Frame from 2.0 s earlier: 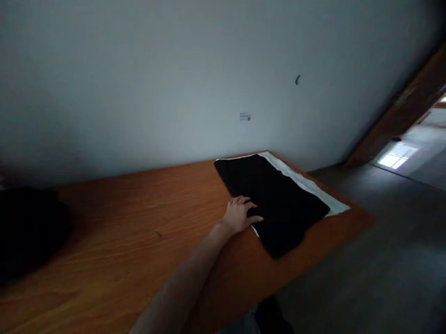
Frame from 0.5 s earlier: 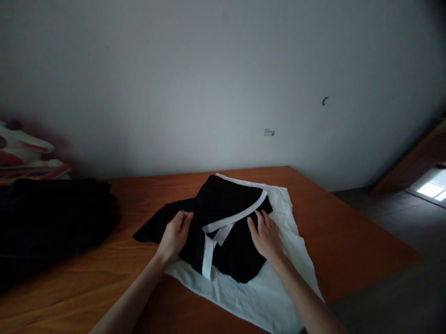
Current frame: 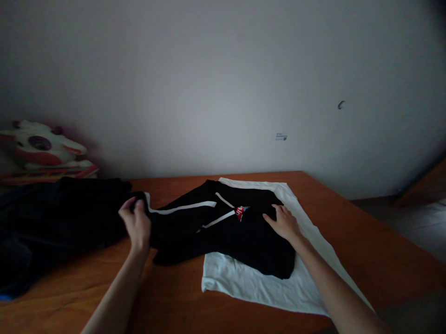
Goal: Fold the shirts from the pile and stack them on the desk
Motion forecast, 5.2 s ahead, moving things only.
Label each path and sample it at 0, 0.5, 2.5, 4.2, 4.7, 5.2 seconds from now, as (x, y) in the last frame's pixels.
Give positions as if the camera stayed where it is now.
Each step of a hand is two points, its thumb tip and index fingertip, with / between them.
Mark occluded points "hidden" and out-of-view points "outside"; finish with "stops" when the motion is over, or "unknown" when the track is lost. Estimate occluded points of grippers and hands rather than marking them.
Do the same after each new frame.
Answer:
black shirt with white trim and red logo: (226, 227) (212, 221) (35, 232) stops
white T-shirt with dark print: (296, 276) (296, 276) (296, 276) (296, 276) (296, 276) (238, 234)
left hand: (146, 200)/(143, 195) (199, 220)/(197, 214) (18, 189)/outside (214, 233)/(219, 231) (219, 238)/(220, 229) (200, 215)/(201, 218)
right hand: (266, 213)/(272, 205) (223, 178)/(217, 178) (227, 201)/(228, 202) unknown

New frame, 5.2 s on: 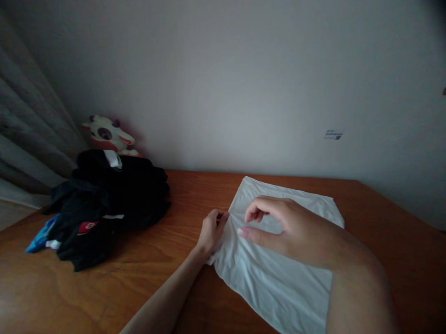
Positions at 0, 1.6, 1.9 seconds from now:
white T-shirt with dark print: (286, 260) (233, 203) (234, 201)
left hand: (227, 214)/(228, 218) (200, 202)/(198, 194) (220, 221)/(219, 212)
right hand: (241, 233)/(247, 226) (259, 228)/(258, 215) (261, 210)/(264, 215)

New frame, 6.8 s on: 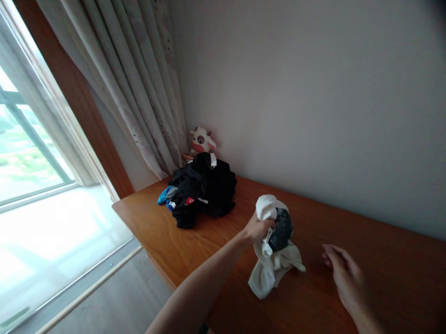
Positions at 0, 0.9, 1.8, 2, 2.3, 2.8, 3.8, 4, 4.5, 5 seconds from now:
white T-shirt with dark print: (275, 243) (195, 178) stops
left hand: (276, 222)/(274, 208) (211, 188)/(205, 167) (290, 245)/(289, 229) (285, 240)/(284, 228) stops
right hand: (326, 245)/(324, 247) (323, 246)/(322, 249) (317, 243)/(314, 244) (312, 249)/(310, 240) (308, 251)/(311, 240) stops

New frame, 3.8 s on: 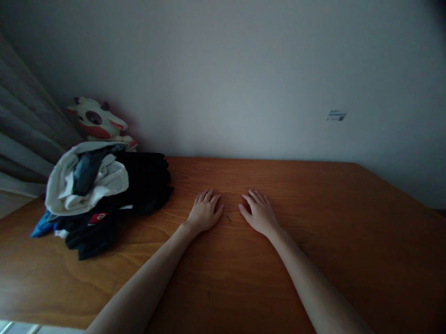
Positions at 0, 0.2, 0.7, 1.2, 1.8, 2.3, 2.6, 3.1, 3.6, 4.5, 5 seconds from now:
white T-shirt with dark print: (88, 176) (88, 176) (88, 176) (88, 176) (88, 176) (88, 176) (89, 178) (117, 155) (227, 217) stops
left hand: (222, 206)/(220, 196) (222, 206)/(220, 196) (221, 206)/(219, 196) (222, 207)/(219, 197) (174, 186)/(170, 172) (96, 166)/(52, 155) (83, 163)/(83, 168) (115, 109)/(136, 123) unknown
right hand: (241, 205)/(242, 196) (241, 205)/(242, 196) (240, 205)/(242, 196) (241, 206)/(243, 197) (243, 206)/(244, 200) (244, 205)/(244, 203) (244, 205)/(244, 203) (250, 197)/(251, 193) (246, 202)/(248, 188) (244, 205)/(242, 192) (244, 201)/(244, 197)

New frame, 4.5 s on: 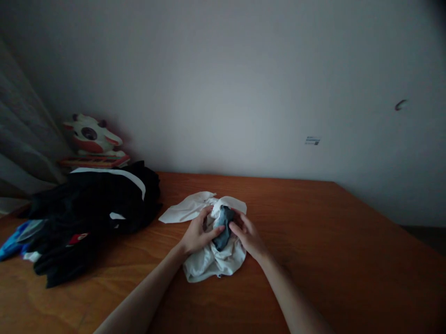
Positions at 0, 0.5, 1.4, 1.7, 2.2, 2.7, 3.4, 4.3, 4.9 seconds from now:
white T-shirt with dark print: (216, 234) (217, 234) (216, 236) (217, 237) (216, 237) (217, 232) (218, 234) (224, 241) (221, 250)
left hand: (222, 225)/(218, 210) (213, 213)/(208, 210) (218, 222)/(216, 226) (216, 222)/(215, 225) (217, 220)/(219, 217) (202, 209)/(201, 199) (208, 217)/(210, 212) (209, 211)/(207, 204) (208, 212)/(213, 219)
right hand: (231, 222)/(230, 210) (231, 218)/(233, 214) (230, 221)/(232, 223) (231, 222)/(233, 223) (227, 226)/(231, 221) (248, 211)/(253, 210) (238, 219)/(241, 213) (255, 211)/(241, 221) (231, 235)/(241, 238)

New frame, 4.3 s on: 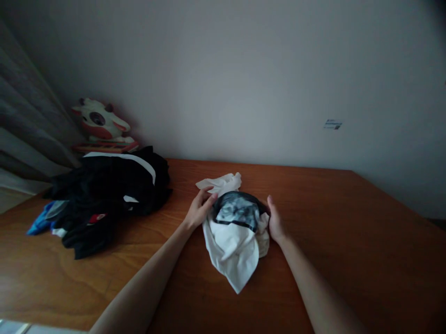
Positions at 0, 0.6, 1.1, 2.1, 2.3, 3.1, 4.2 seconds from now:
white T-shirt with dark print: (234, 225) (230, 234) (231, 245) (235, 232) (235, 232) (237, 235) (238, 245)
left hand: (218, 197)/(215, 189) (217, 197)/(223, 204) (227, 209)/(225, 203) (190, 188)/(181, 186) (196, 189)/(185, 182) (169, 187)/(168, 190) (198, 192)/(197, 190)
right hand: (266, 197)/(250, 207) (241, 220)/(250, 223) (240, 209)/(240, 214) (290, 191)/(289, 196) (264, 197)/(271, 201) unknown

